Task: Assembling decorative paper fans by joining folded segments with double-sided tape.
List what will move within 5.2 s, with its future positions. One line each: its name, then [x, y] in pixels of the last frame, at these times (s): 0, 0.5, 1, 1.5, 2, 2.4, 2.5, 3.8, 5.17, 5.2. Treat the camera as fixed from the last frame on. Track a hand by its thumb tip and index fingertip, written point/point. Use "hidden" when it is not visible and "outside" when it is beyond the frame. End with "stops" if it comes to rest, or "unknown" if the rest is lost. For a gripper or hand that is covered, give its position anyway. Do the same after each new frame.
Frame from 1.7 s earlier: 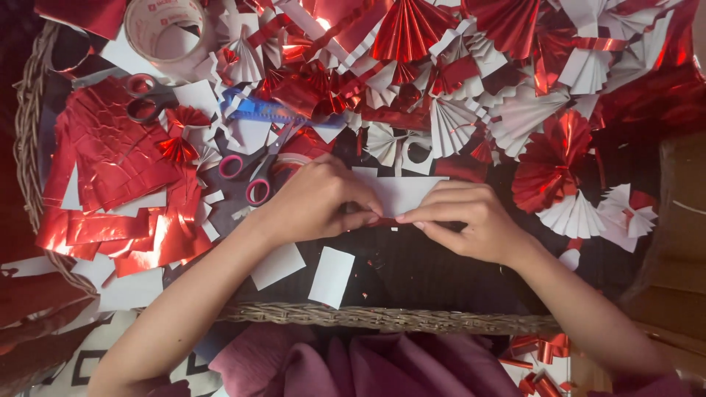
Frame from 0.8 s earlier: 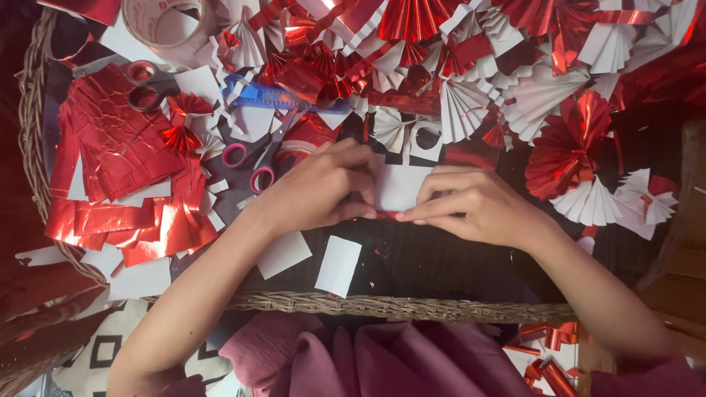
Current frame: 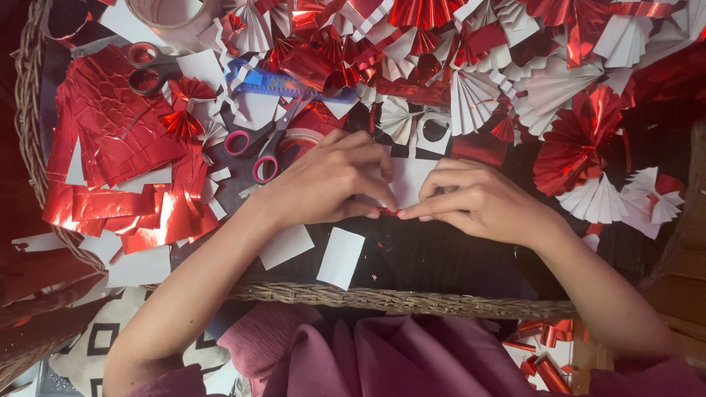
red foil paper strip with white back: [406, 184] [407, 184] [405, 181] [402, 181] [406, 181] [403, 182] [402, 182] [405, 187] [417, 209] [417, 207]
left hand: [377, 218]/[390, 209] [376, 220]/[391, 219] [391, 211]/[380, 202] [381, 209]/[372, 202] [387, 206]/[396, 197] [375, 211]/[394, 217] [374, 211]/[396, 216] [354, 215]/[350, 216] [403, 194]/[408, 189] [401, 193]/[406, 187]
right hand: [420, 219]/[409, 219] [423, 213]/[410, 218] [419, 211]/[411, 217] [418, 214]/[412, 217] [418, 213]/[408, 217] [417, 215]/[408, 216] [416, 214]/[408, 216] [446, 211]/[460, 230] [433, 199]/[428, 191] [431, 198]/[426, 190]

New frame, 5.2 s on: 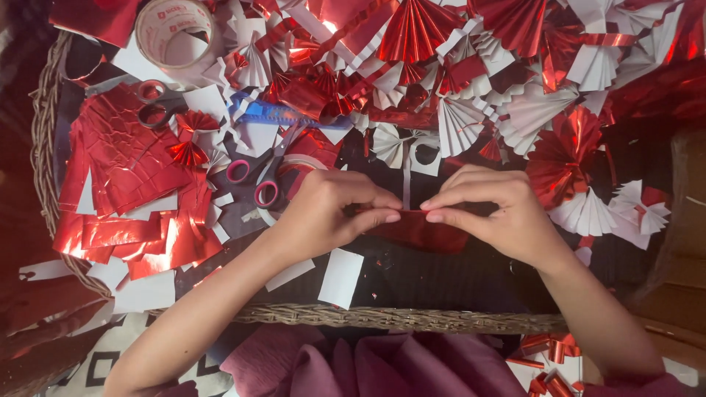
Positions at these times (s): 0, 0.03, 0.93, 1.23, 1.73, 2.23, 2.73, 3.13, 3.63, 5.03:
red foil paper strip with white back: [413, 228] [413, 227] [401, 223] [398, 222] [397, 220] [401, 221] [403, 221] [404, 223] [396, 226] [396, 184]
left hand: [398, 215]/[403, 209] [397, 214]/[402, 208] [378, 209]/[374, 216] [376, 214]/[372, 220] [370, 210]/[370, 216] [385, 203]/[381, 199] [378, 205]/[380, 202] [361, 205]/[362, 214] [371, 200]/[372, 198] [375, 192]/[379, 195]
right hand: [427, 219]/[422, 211] [426, 218]/[421, 210] [430, 211]/[419, 207] [428, 209]/[420, 210] [436, 199]/[418, 205] [437, 210]/[412, 200] [456, 209]/[433, 203] [477, 218]/[442, 207] [415, 205]/[414, 203] [421, 194]/[411, 192]

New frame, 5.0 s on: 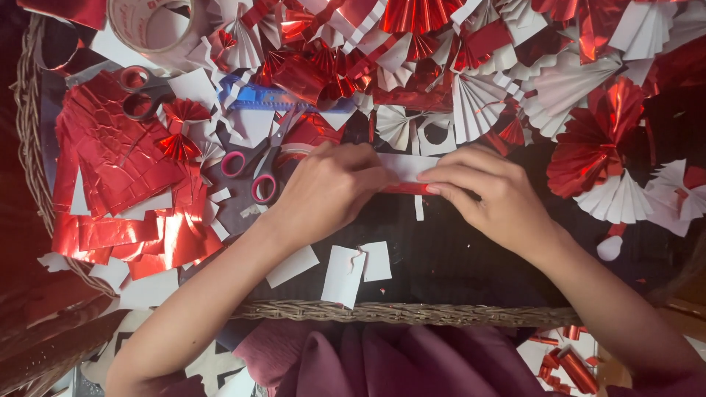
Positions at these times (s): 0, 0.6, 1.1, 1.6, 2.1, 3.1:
left hand: [382, 183]/[386, 186] [385, 193]/[389, 189] [385, 191]/[387, 192] [390, 192]/[385, 194] [369, 200]/[362, 195] [399, 193]/[392, 196]
right hand: [432, 184]/[421, 182] [430, 194]/[427, 198] [431, 196]/[418, 196] [429, 199]/[425, 205] [430, 195]/[421, 202] [443, 202]/[445, 203]

